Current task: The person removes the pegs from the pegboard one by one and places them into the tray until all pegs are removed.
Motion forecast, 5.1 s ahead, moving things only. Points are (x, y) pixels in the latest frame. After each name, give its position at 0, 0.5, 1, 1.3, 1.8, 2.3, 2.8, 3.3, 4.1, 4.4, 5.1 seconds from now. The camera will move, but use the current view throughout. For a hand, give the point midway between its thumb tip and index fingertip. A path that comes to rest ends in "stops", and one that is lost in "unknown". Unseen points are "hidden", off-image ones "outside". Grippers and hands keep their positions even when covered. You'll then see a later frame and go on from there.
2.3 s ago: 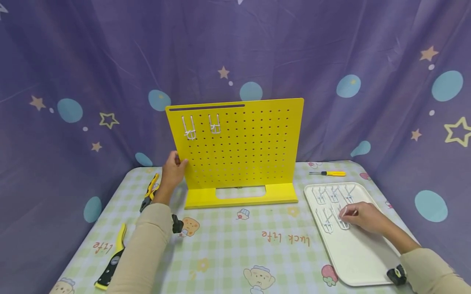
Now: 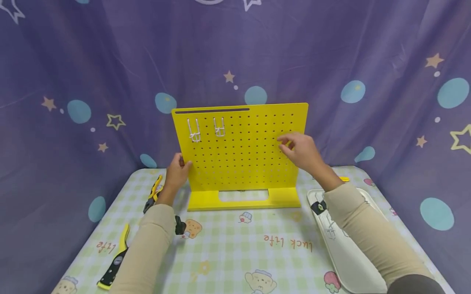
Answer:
small white wire peg hook: (219, 128) (219, 128) (219, 128) (218, 128) (218, 128) (218, 124) (238, 133) (268, 142) (313, 162) (325, 171) (355, 199)
right hand: (273, 144) (231, 134) (215, 130) (213, 131) (213, 129) (213, 126) (233, 132) (263, 143) (308, 162) (321, 172) (349, 198)

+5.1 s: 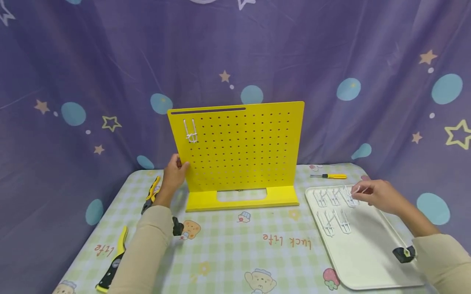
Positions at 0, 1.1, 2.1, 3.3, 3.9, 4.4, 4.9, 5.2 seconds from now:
small white wire peg hook: (352, 196) (361, 223) stops
right hand: (347, 195) (354, 222) (365, 207) (296, 151) (253, 146) (222, 141) (199, 138) (190, 137)

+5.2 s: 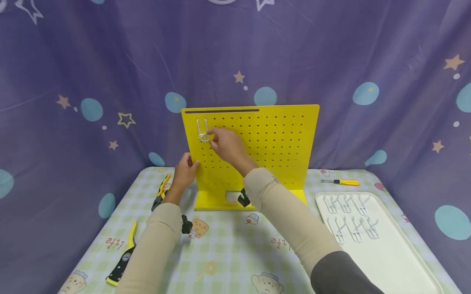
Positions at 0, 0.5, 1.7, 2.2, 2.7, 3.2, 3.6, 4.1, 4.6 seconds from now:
large white wire peg hook: (202, 132) (202, 132) (201, 131) (203, 131) (223, 140) (264, 147) (295, 157) (334, 179) (377, 196)
right hand: (203, 137) (197, 136) (196, 134) (197, 135) (217, 143) (258, 150) (290, 160) (331, 182) (374, 200)

